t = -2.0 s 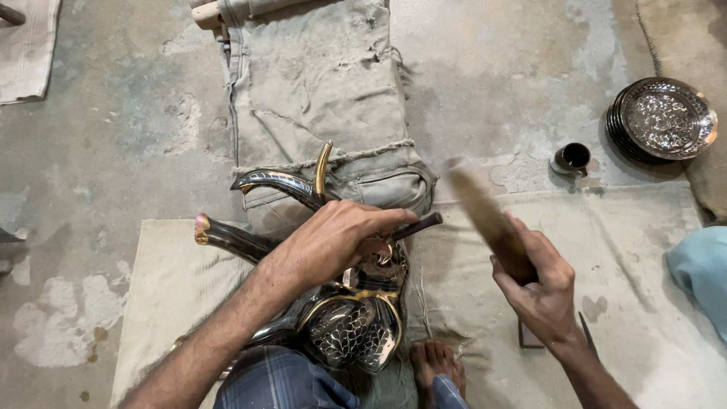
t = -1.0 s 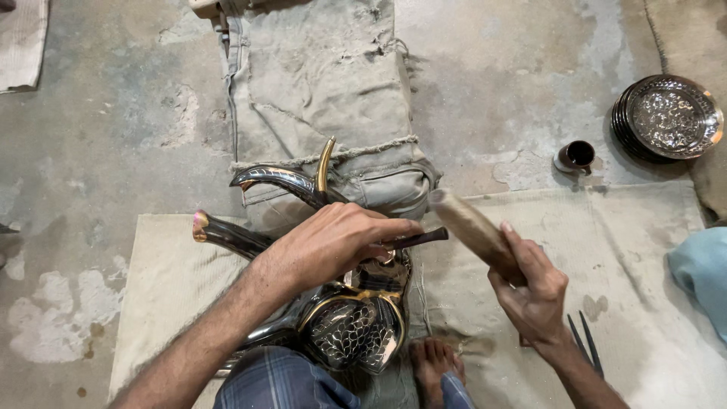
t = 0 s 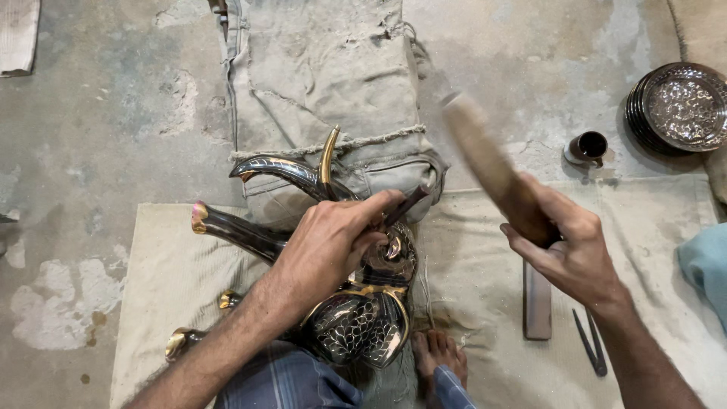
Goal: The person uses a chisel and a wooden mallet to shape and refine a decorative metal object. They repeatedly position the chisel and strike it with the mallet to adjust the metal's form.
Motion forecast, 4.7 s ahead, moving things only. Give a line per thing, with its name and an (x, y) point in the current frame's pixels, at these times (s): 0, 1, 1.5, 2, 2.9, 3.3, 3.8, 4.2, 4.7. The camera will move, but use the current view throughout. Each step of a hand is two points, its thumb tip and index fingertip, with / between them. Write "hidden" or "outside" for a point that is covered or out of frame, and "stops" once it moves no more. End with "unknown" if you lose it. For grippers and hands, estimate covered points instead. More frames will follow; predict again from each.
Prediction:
wooden mallet stick: (500, 176) (477, 155) (498, 126) (472, 208) (508, 181) (507, 203) (517, 227) (551, 251) (514, 258)
dark metal chisel: (403, 208) (372, 194) (373, 196) (401, 200) (406, 209) (414, 216) (420, 231) (424, 252) (417, 244)
left hand: (386, 238)/(399, 190) (374, 227)/(364, 186) (377, 232)/(364, 187) (392, 236)/(398, 185) (393, 241)/(403, 195) (390, 245)/(409, 203) (391, 255)/(422, 215) (388, 268)/(423, 238) (388, 261)/(421, 227)
right hand: (504, 232)/(515, 172) (513, 193)/(482, 133) (519, 199)/(500, 138) (509, 246)/(490, 194) (513, 248)/(517, 188) (506, 264)/(514, 203) (501, 270)/(523, 221) (500, 272)/(527, 242) (506, 272)/(531, 243)

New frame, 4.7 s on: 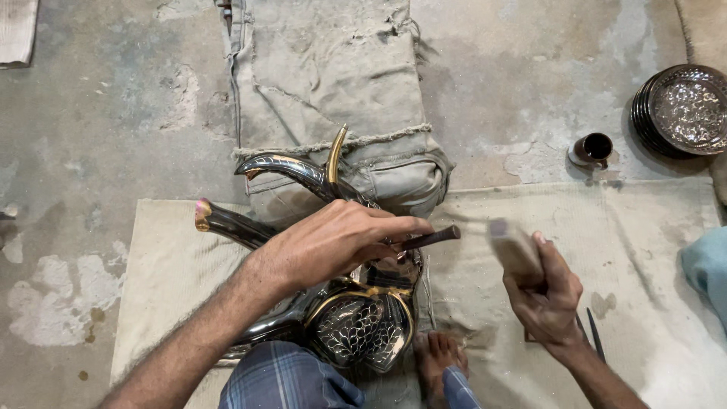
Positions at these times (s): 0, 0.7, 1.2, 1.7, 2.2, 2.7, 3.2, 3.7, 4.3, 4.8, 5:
wooden mallet stick: (518, 254) (510, 220) (538, 180) (509, 160) (515, 119) (476, 158) (491, 123) (495, 193) (506, 196) (491, 204) (487, 212)
dark metal chisel: (425, 240) (420, 231) (412, 215) (397, 207) (381, 209) (377, 211) (367, 216) (402, 217) (411, 222) (421, 224) (422, 228)
left hand: (396, 257)/(429, 223) (385, 255)/(415, 214) (393, 244)/(406, 198) (388, 240)/(391, 195) (382, 242)/(373, 191) (376, 245)/(371, 193) (375, 247)/(362, 197) (391, 250)/(398, 200) (396, 250)/(408, 201) (397, 253)/(417, 208) (398, 253)/(419, 206)
right hand: (510, 269)/(536, 240) (517, 249)/(527, 206) (519, 239)/(523, 178) (523, 220)/(515, 149) (536, 191)/(542, 117) (525, 198)/(498, 138) (531, 195)/(507, 131) (523, 240)/(515, 175) (532, 248)/(537, 190) (518, 247)/(521, 206) (518, 252)/(519, 213)

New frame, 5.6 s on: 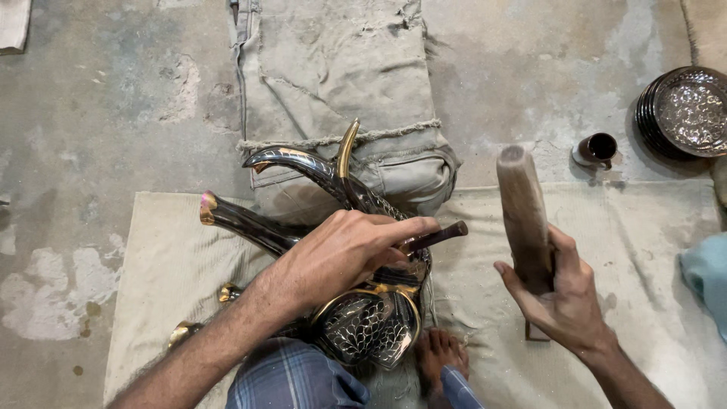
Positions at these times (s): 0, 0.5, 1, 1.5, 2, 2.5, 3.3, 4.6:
wooden mallet stick: (526, 225) (546, 264) (504, 307) (556, 284) (529, 199) (485, 204) (486, 150) (545, 182)
dark metal chisel: (431, 239) (442, 257) (441, 289) (433, 263) (398, 228) (377, 232) (357, 232) (420, 226)
left hand: (404, 264)/(437, 220) (395, 270)/(449, 241) (394, 278)/(448, 273) (390, 272)/(441, 245) (380, 254)/(393, 208) (375, 253)/(377, 214) (369, 258)/(356, 213) (399, 253)/(421, 204)
right hand: (507, 267)/(533, 223) (511, 281)/(529, 255) (501, 290)/(515, 277) (515, 281)/(534, 256) (543, 245)/(555, 190) (559, 230)/(538, 178) (549, 202)/(513, 139) (535, 242)/(542, 192)

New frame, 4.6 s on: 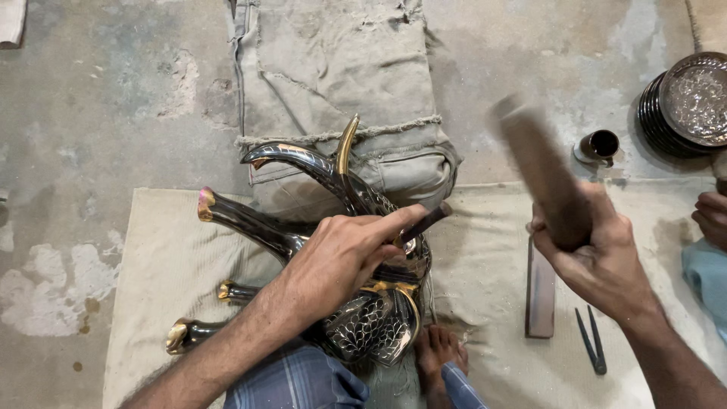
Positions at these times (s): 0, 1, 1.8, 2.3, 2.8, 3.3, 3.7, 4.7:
wooden mallet stick: (545, 180) (518, 240) (570, 338) (520, 225) (516, 184) (494, 118) (516, 119) (507, 100)
dark metal chisel: (420, 225) (427, 251) (437, 302) (410, 177) (384, 181) (381, 173) (381, 174) (406, 161)
left hand: (399, 252)/(421, 203) (387, 269)/(431, 230) (391, 295)/(449, 284) (405, 218)/(408, 158) (401, 203)/(382, 161) (400, 198)/(378, 155) (401, 198)/(378, 159) (406, 195)/(403, 151)
right hand: (536, 240)/(543, 190) (522, 251)/(531, 231) (519, 267)/(546, 271) (503, 280)/(528, 228) (509, 237)/(523, 182) (540, 165)/(529, 105) (560, 135)/(527, 88) (547, 168)/(530, 106)

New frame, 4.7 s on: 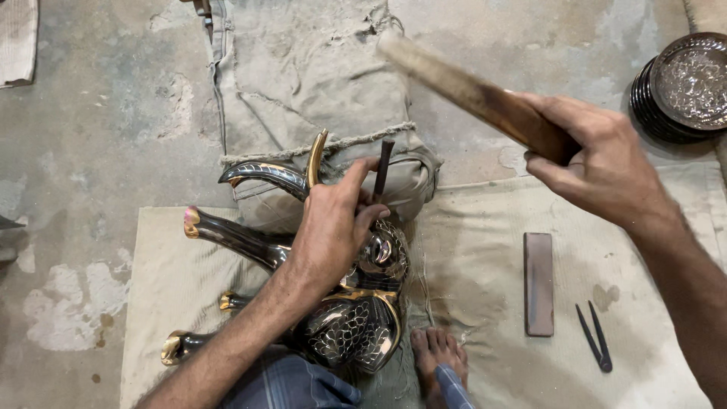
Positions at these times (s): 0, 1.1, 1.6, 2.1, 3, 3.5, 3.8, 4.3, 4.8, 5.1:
wooden mallet stick: (486, 102) (510, 172) (562, 204) (478, 191) (474, 97) (477, 135) (471, 132) (465, 122) (476, 106) (484, 148)
dark metal chisel: (382, 173) (411, 187) (430, 212) (368, 184) (364, 183) (355, 190) (349, 194) (353, 195) (372, 185) (379, 183)
left hand: (384, 207)/(378, 163) (399, 219)/(411, 172) (394, 230)/(432, 197) (377, 214)/(364, 166) (375, 214)/(359, 177) (368, 215)/(346, 187) (369, 217)/(346, 193) (371, 220)/(345, 196) (383, 218)/(365, 184) (386, 219)/(373, 182)
right hand: (533, 169)/(509, 108) (525, 227)/(528, 169) (511, 248)/(531, 201) (507, 234)/(498, 182) (525, 160)/(491, 98) (529, 147)/(480, 88) (525, 150)/(472, 98) (523, 151)/(468, 99) (535, 162)/(493, 103) (538, 175)/(498, 113)

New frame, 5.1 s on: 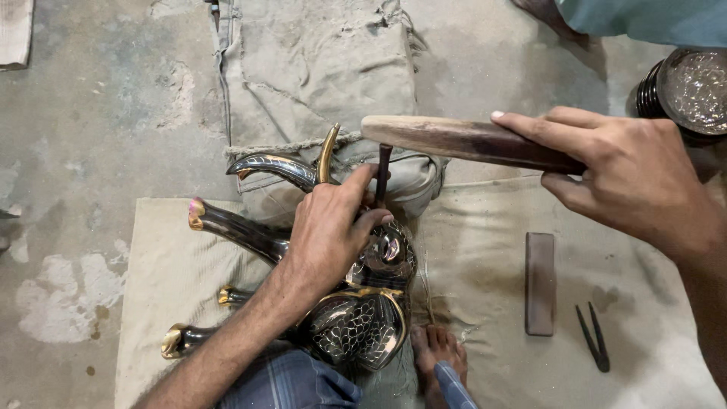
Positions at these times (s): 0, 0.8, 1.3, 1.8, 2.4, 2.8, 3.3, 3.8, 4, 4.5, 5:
wooden mallet stick: (488, 143) (531, 164) (493, 186) (520, 140) (485, 145) (480, 158) (469, 141) (487, 144) (501, 153) (495, 193) (507, 199)
dark metal chisel: (382, 176) (408, 185) (384, 184) (385, 192) (367, 195) (359, 200) (352, 196) (360, 194) (379, 191) (405, 197) (410, 203)
left hand: (387, 212)/(376, 175) (394, 218)/(408, 172) (387, 218)/(382, 177) (379, 223)/(378, 173) (375, 225)/(360, 192) (370, 226)/(345, 183) (373, 223)/(343, 178) (371, 218)/(353, 173) (384, 229)/(373, 175) (390, 235)/(401, 184) (392, 238)/(407, 188)
right hand: (541, 172)/(505, 107) (548, 225)/(551, 156) (516, 233)/(514, 179) (541, 206)/(535, 141) (546, 176)/(508, 120) (542, 173)/(496, 120) (537, 168)/(481, 109) (547, 191)/(521, 125) (527, 210)/(536, 158) (516, 239)/(518, 184) (531, 255)/(528, 195)

